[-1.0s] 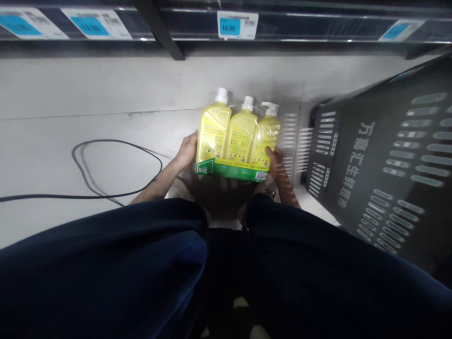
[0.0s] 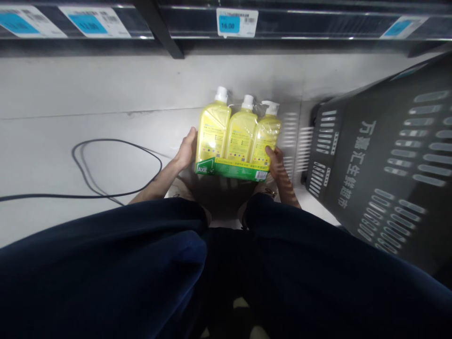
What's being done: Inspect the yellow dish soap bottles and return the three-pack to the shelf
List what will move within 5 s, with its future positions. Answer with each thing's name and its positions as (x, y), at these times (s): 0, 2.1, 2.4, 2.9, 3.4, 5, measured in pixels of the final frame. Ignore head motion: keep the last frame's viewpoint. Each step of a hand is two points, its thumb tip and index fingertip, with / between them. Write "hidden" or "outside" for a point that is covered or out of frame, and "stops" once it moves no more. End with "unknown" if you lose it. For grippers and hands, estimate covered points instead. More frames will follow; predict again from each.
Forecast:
three-pack of yellow AXE dish soap bottles: (240, 139) (240, 147) (232, 154) (238, 159) hidden (237, 147)
left hand: (193, 126)/(210, 136) (215, 112)/(215, 104) (236, 128)/(246, 121) (199, 169)/(196, 142) unknown
right hand: (265, 147)/(263, 145) (251, 191)/(250, 176) (230, 199)/(216, 184) (264, 163)/(273, 160) unknown

